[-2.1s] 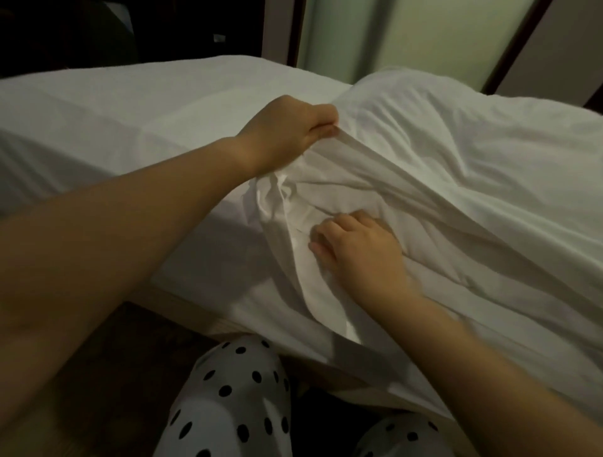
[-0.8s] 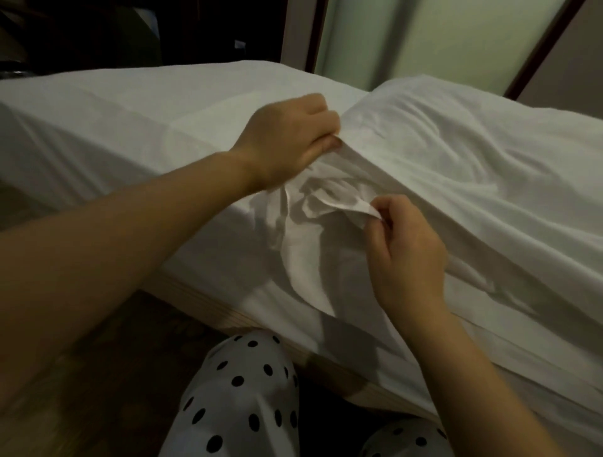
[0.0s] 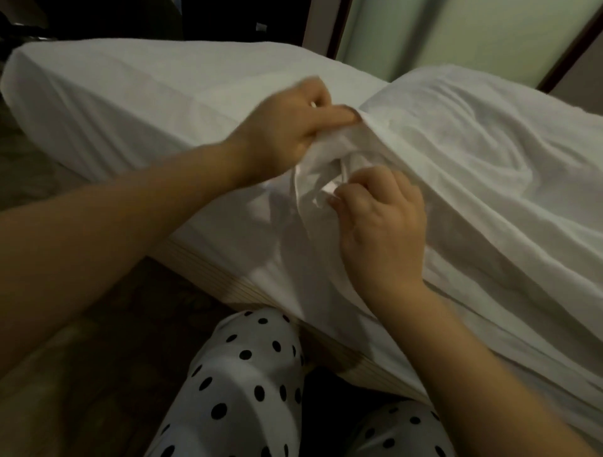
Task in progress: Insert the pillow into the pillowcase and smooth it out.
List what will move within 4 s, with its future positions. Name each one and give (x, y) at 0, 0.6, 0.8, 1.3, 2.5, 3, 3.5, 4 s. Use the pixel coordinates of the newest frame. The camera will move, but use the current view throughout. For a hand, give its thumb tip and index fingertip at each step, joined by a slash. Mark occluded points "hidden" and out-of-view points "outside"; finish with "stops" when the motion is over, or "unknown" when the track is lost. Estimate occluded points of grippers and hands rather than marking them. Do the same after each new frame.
large white pillowcase: (471, 207) (467, 202) (467, 205) (485, 201) (468, 194) (491, 212) outside outside
left hand: (333, 124)/(350, 112) (330, 185)/(322, 179) (342, 175)/(317, 175) (349, 147)/(334, 151) (267, 176)/(259, 166) (373, 297)/(367, 290) (497, 355)/(519, 346) (534, 361)/(503, 347)
right hand: (338, 190)/(343, 202) (356, 176)/(358, 183) (339, 165)/(339, 172) (371, 132)/(367, 141) (388, 239)/(381, 230) (433, 275)/(428, 273) (566, 373)/(562, 369) outside

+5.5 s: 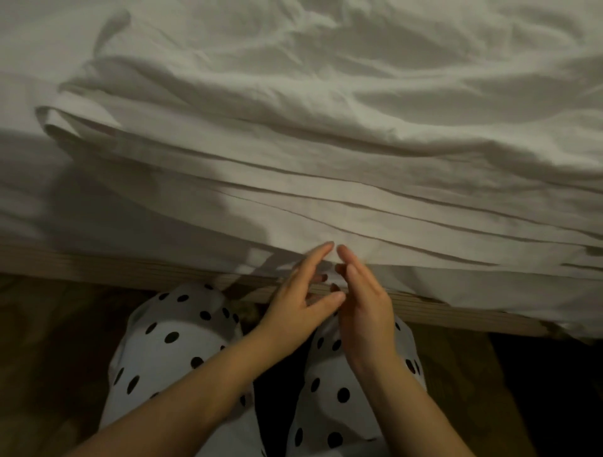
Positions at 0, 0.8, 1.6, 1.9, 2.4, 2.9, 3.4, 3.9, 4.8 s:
large white pillowcase: (349, 122) (320, 107) (271, 90) (272, 76) (253, 80) (287, 86) (324, 106) (351, 125) (409, 103)
left hand: (347, 289)/(340, 242) (246, 228)/(233, 201) (176, 158)/(179, 152) (139, 139)/(145, 126) (77, 126)/(86, 147) (183, 139)/(199, 148) (276, 193)/(289, 198) (348, 206)/(349, 218) (366, 200)/(380, 222)
right hand: (345, 265)/(337, 246) (270, 206)/(260, 181) (208, 163)/(206, 151) (181, 153)/(199, 165) (167, 180)/(163, 165) (186, 151)/(196, 167) (279, 208)/(281, 190) (345, 240)/(355, 218) (426, 219)/(426, 207)

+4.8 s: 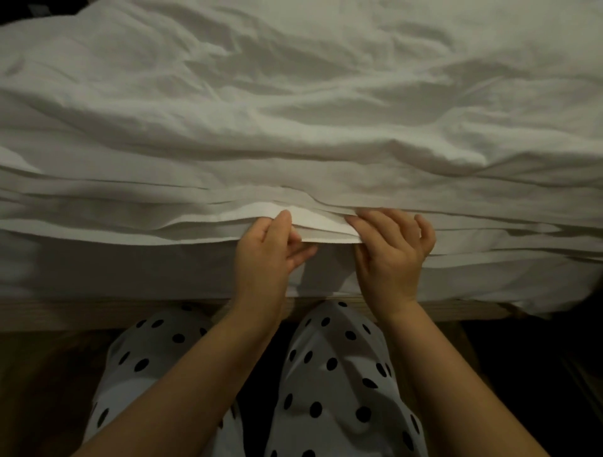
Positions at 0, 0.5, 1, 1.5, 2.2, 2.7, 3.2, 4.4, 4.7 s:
large white pillowcase: (316, 118) (332, 116) (355, 116) (376, 104) (372, 111) (378, 107) (397, 93) (524, 115) outside
left hand: (286, 212)/(298, 232) (326, 212)/(330, 205) (324, 189)/(323, 190) (328, 205)/(325, 207) (331, 212)/(339, 205) (347, 198)/(344, 202) (332, 217)/(346, 221) (515, 244)/(501, 220) outside
right hand: (353, 223)/(352, 212) (366, 216)/(359, 206) (396, 213)/(391, 204) (416, 211)/(424, 212) (416, 216)/(431, 193) (419, 191)/(416, 192) (383, 239)/(402, 202) outside outside

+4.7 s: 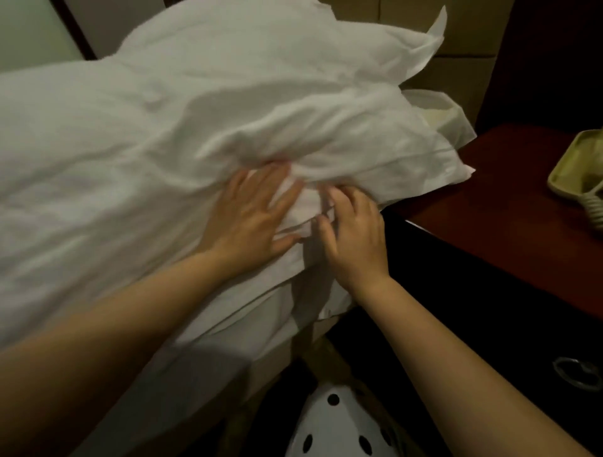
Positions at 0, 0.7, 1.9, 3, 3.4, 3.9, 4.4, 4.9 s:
large white pillowcase: (207, 141) (254, 131) (322, 67) (320, 96) (280, 120) (113, 197) outside outside
left hand: (297, 230)/(294, 184) (293, 214)/(284, 190) (466, 103)/(458, 102) (445, 144)/(443, 144) (374, 206)/(366, 175) (120, 319)/(96, 277) (0, 406)/outside outside
right hand: (319, 211)/(326, 187) (373, 166)/(358, 155) (492, 120)/(502, 113) (494, 127)/(487, 136) (420, 129)/(426, 105) (140, 313)/(121, 267) (37, 373)/(28, 334) (16, 391)/(21, 384)

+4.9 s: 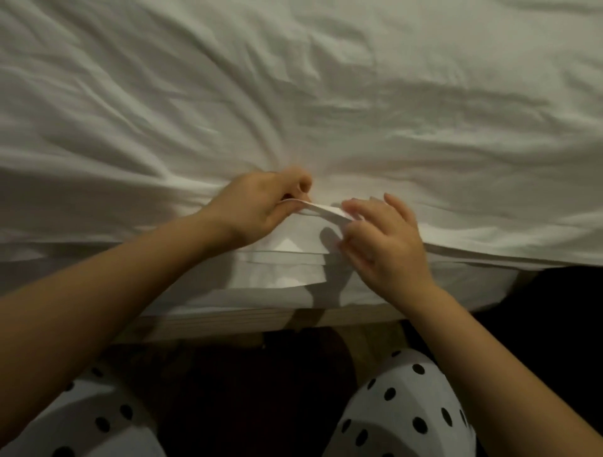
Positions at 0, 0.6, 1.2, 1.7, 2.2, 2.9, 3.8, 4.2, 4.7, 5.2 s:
large white pillowcase: (301, 118) (309, 141) (310, 152) (297, 143) (284, 141) (286, 128) (311, 77) (291, 71) (287, 122) (291, 102)
left hand: (303, 196)/(302, 189) (300, 219)/(309, 216) (299, 239)/(294, 234) (319, 229)/(307, 229) (309, 229)/(305, 225) (311, 246)/(295, 223) (241, 180)/(253, 176) (214, 208)/(218, 202) (236, 214)/(238, 222) (217, 204)/(205, 212)
right hand: (339, 229)/(346, 227) (353, 216)/(350, 229) (352, 229)/(354, 233) (305, 267)/(315, 248) (297, 265)/(310, 243) (319, 219)/(341, 229) (388, 181)/(392, 185) (412, 225)/(398, 205) (392, 224)/(380, 217) (416, 231)/(401, 213)

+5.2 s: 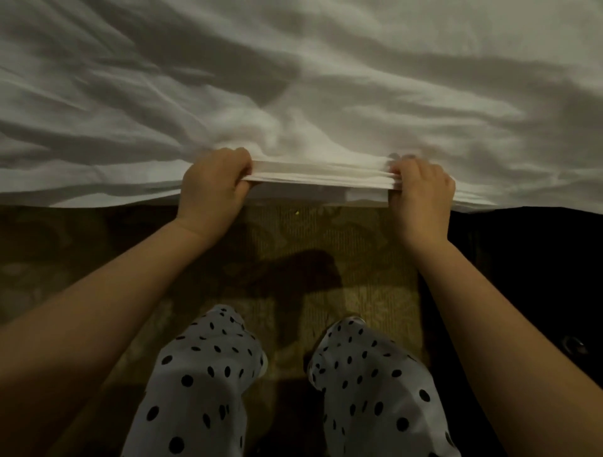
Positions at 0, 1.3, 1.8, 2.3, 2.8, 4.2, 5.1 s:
large white pillowcase: (301, 90) hidden hidden hidden hidden outside outside
left hand: (252, 168)/(245, 172) (221, 304)/(191, 335) unknown
right hand: (397, 182)/(392, 163) outside unknown

